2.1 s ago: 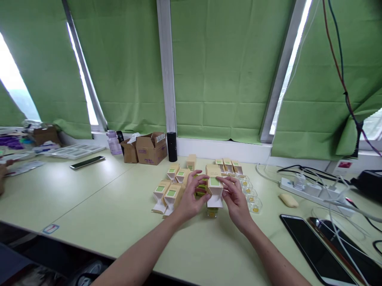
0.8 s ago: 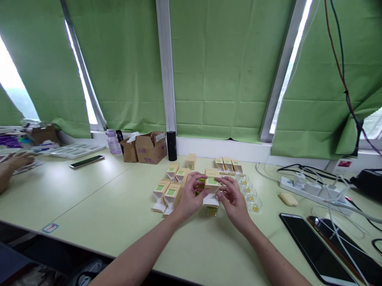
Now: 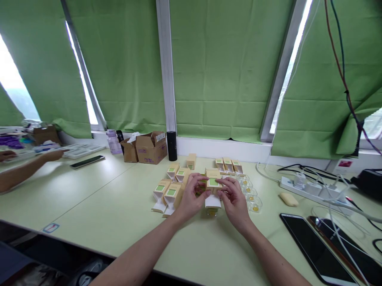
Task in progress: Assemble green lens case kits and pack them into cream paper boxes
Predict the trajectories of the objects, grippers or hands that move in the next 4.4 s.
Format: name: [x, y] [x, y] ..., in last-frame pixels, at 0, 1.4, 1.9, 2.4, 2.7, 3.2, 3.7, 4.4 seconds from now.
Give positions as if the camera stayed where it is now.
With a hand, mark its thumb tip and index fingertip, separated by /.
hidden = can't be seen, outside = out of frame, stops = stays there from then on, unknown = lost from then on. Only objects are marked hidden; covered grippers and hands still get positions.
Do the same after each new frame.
left hand: [211, 191]/[209, 181] [215, 201]/[210, 175] [210, 193]/[206, 176] [209, 192]/[205, 177] [210, 192]/[205, 177] [211, 191]/[205, 178] [212, 191]/[211, 178] [210, 188]/[210, 179]

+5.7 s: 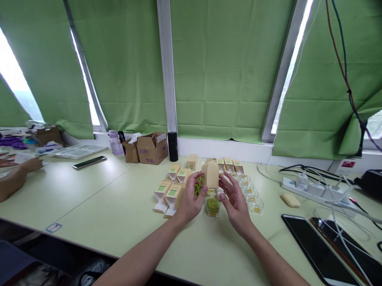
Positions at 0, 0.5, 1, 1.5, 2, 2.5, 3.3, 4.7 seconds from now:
cream paper box with green label: [211, 176] [205, 176] [200, 180] [205, 189] [208, 201] [208, 200] [209, 202] [208, 205]
assembled green and clear lens case kit: [213, 207] [213, 207] [213, 206] [221, 204] [222, 204] [222, 205] [222, 205] [225, 184]
left hand: [207, 185]/[203, 174] [206, 184]/[201, 174] [203, 184]/[196, 173] [204, 197]/[203, 180] [205, 206]/[205, 185] [204, 198]/[206, 200] [200, 191]/[207, 182] [197, 198]/[205, 180]
right hand: [222, 192]/[225, 173] [218, 201]/[214, 183] [216, 208]/[211, 194] [224, 209]/[219, 197] [225, 206]/[220, 197] [223, 199]/[217, 195] [224, 196]/[217, 192] [227, 188]/[229, 179]

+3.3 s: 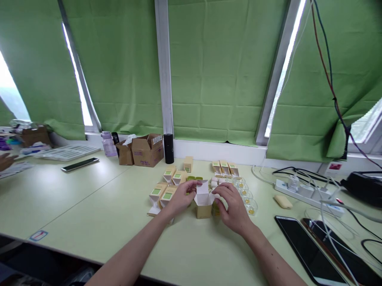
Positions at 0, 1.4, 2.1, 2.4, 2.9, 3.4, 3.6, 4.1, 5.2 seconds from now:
cream paper box with green label: [204, 206] [204, 208] [205, 211] stops
assembled green and clear lens case kit: [217, 209] [221, 187] [211, 190] [209, 196] [206, 202] [205, 204] [205, 204] stops
left hand: [196, 194]/[202, 185] [193, 201]/[201, 183] [194, 201]/[202, 184] [194, 201]/[202, 184] [195, 202]/[203, 184] stops
right hand: [219, 199]/[212, 195] [222, 192]/[224, 182] [216, 197]/[213, 184] [214, 202]/[209, 189] [211, 208]/[207, 200] [211, 199]/[206, 202] [210, 199]/[206, 202] [208, 200]/[203, 205] [215, 191]/[215, 192]

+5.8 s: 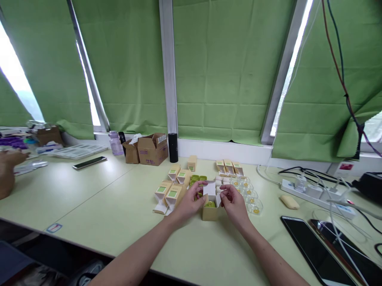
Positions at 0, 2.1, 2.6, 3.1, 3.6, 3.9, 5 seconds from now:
left hand: [209, 198]/[208, 186] [208, 201]/[207, 190] [210, 200]/[210, 196] [205, 201]/[207, 198] [203, 204]/[204, 205] [203, 206]/[204, 208] [205, 205]/[203, 210]

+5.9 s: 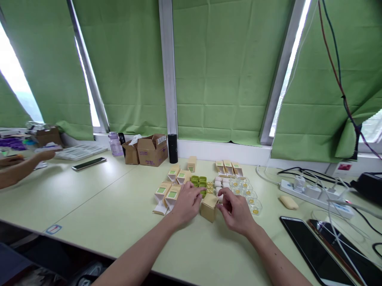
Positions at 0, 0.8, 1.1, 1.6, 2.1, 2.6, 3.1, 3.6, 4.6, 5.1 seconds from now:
cream paper box with green label: [209, 207] [211, 205] [212, 205] [212, 205] [213, 204] [207, 166] [204, 168] [203, 167] [203, 164] [202, 163]
left hand: [201, 194]/[207, 193] [199, 198]/[204, 201] [198, 198]/[202, 202] [199, 196]/[203, 197] [213, 209]/[218, 192] [205, 169]/[211, 159] [202, 170]/[207, 161] [203, 173]/[207, 165] [212, 172]/[208, 166] [211, 170]/[208, 166]
right hand: [220, 205]/[218, 199] [225, 201]/[221, 195] [229, 199]/[226, 194] [229, 197]/[227, 194] [228, 197]/[225, 193] [227, 195]/[225, 191] [225, 197]/[222, 191] [224, 197]/[222, 191] [223, 199]/[220, 193] [221, 200]/[217, 194]

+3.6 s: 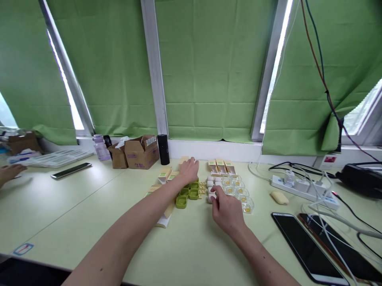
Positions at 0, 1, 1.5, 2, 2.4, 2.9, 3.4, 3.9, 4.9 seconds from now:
green hinged lens case shell: [181, 202] [181, 202] [181, 202] [181, 202] [181, 202] [181, 202] [181, 202] [181, 204] [199, 194]
left hand: [195, 175]/[198, 166] [204, 173]/[200, 167] [203, 171]/[200, 167] unknown
right hand: [215, 200]/[212, 193] [214, 201]/[211, 195] [212, 202]/[208, 196] [210, 203]/[206, 198] [208, 207]/[204, 201] [204, 213]/[201, 211] [206, 218]/[201, 219] [205, 217]/[200, 218] [208, 199]/[207, 188]

